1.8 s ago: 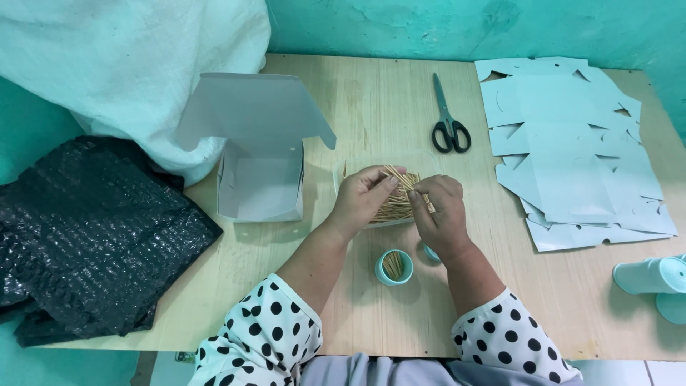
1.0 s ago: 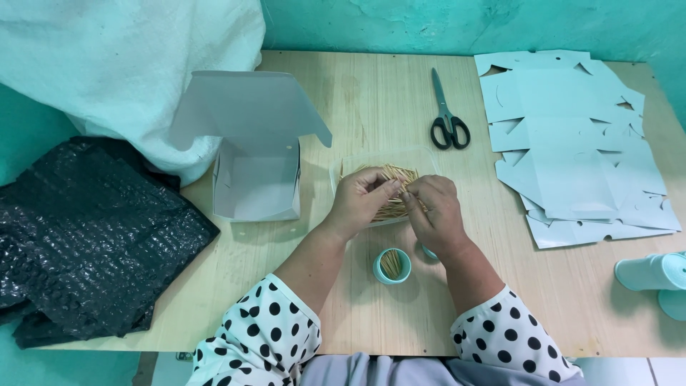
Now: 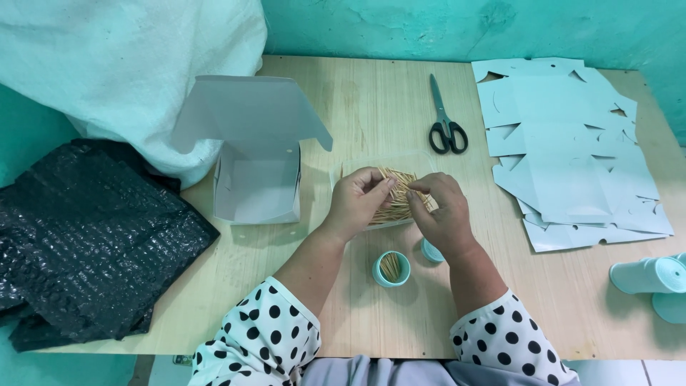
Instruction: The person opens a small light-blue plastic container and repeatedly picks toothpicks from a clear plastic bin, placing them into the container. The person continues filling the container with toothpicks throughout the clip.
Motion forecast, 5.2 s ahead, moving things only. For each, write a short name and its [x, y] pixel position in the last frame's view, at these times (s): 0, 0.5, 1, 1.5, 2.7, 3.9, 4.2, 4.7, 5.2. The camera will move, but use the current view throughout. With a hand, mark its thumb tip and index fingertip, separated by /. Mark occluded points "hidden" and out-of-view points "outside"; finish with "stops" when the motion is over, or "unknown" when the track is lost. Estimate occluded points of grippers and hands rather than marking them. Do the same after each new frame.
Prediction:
small bunch of toothpicks: [389, 183] [387, 183] [387, 185] [392, 191] [397, 264] hidden hidden hidden hidden
left hand: [391, 181]/[395, 182] [388, 179]/[391, 183] [388, 180]/[391, 184] [394, 189]/[392, 194] [381, 267]/[396, 259] [373, 184]/[375, 189] [365, 187]/[362, 192] [368, 180]/[367, 185] [367, 176]/[376, 165]
right hand: [410, 189]/[408, 186] [400, 203]/[402, 193] [395, 209]/[397, 200] [398, 208]/[402, 199] [402, 256]/[403, 257] [391, 191]/[395, 185] [391, 192]/[393, 185] [391, 192]/[397, 188] [397, 185]/[401, 184]

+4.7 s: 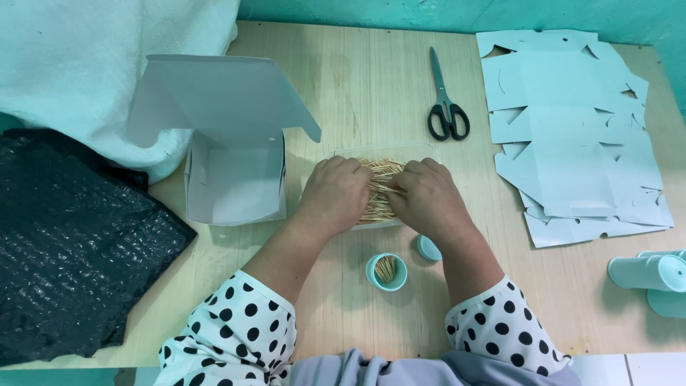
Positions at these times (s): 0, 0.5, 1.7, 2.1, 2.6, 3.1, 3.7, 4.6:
small bunch of toothpicks: hidden hidden [402, 182] [392, 181] [385, 179] [386, 181] [386, 184] [396, 190]
left hand: [363, 182]/[361, 186] [361, 179]/[371, 165] [400, 184]/[404, 179] [390, 177]/[394, 179] [381, 170]/[386, 174] [387, 174]/[390, 172] [391, 177]/[394, 183] [397, 195]/[400, 198]
right hand: [387, 193]/[394, 187] [394, 187]/[399, 185] [402, 186]/[402, 189] [398, 188]/[397, 188] [389, 199]/[394, 184] [389, 197]/[392, 185] [384, 203]/[402, 166] [410, 192]/[409, 163]

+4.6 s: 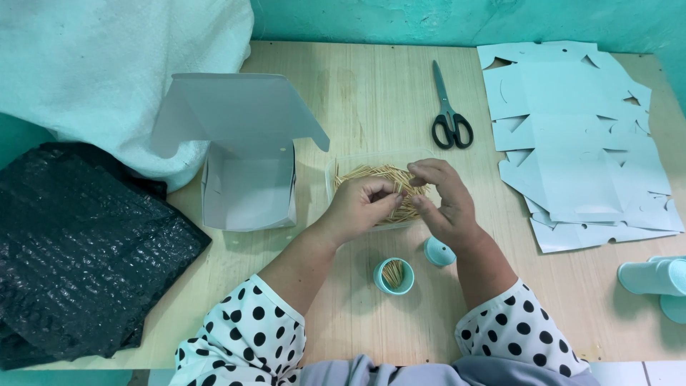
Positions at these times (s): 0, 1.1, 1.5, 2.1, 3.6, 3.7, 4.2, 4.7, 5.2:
small bunch of toothpicks: [399, 193] [412, 270] [400, 281] hidden hidden hidden hidden hidden hidden
small bunch of toothpicks: hidden hidden hidden hidden hidden hidden [395, 178] [403, 187] [406, 199]
left hand: [400, 198]/[403, 200] [399, 268]/[416, 269] [385, 274]/[397, 275] [371, 212]/[382, 211] [362, 185]/[364, 196] [360, 182]/[365, 187] [365, 169]/[374, 147] [404, 198]/[406, 189] [401, 203]/[404, 199]
right hand: [412, 194]/[410, 166] [420, 269]/[420, 270] [405, 270]/[405, 270] [405, 211]/[403, 206] [387, 197]/[392, 192] [391, 195]/[396, 194] [406, 180]/[404, 182] [411, 196]/[410, 198] [409, 200]/[409, 201]

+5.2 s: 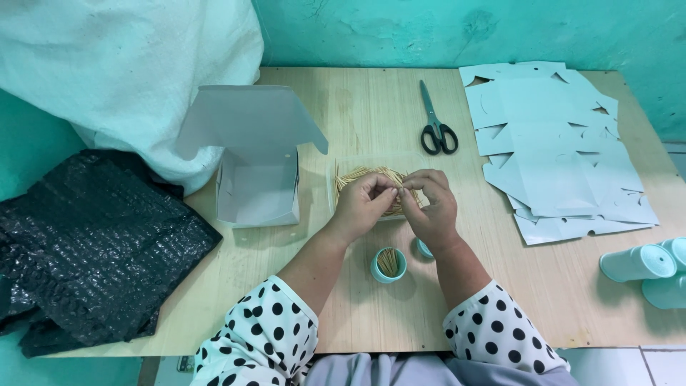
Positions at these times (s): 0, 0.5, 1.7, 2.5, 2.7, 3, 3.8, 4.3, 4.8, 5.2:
small bunch of toothpicks: [399, 188] [398, 183] [386, 217] [367, 173] [369, 171] [370, 173] [381, 168] [380, 174] [389, 178] [402, 222]
left hand: [395, 191]/[397, 187] [398, 182]/[399, 175] [391, 215]/[393, 196] [366, 174]/[372, 167] [368, 173]/[373, 167] [367, 176]/[373, 171] [378, 167]/[383, 163] [380, 171]/[384, 165] [387, 183]/[392, 184] [403, 224]/[406, 226]
right hand: [402, 188]/[401, 189] [398, 186]/[398, 186] [374, 245]/[380, 187] [383, 196]/[379, 179] [382, 198]/[379, 189] [384, 197]/[383, 190] [390, 180]/[390, 177] [386, 182]/[384, 172] [393, 179]/[390, 165] [404, 220]/[405, 218]

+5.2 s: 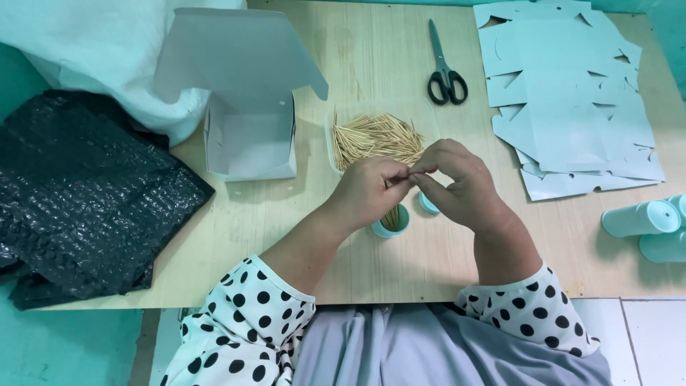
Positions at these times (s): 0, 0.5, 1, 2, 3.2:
small bunch of toothpicks: [409, 176] [396, 216] hidden hidden hidden
left hand: [410, 179]/[414, 180] [379, 213]/[395, 208] [369, 200]/[379, 198] [343, 122]/[364, 113] [381, 111]/[383, 100]
right hand: [412, 174]/[413, 171] [401, 211]/[403, 207] [400, 200]/[398, 193] [373, 141]/[371, 137] [415, 128]/[407, 129]

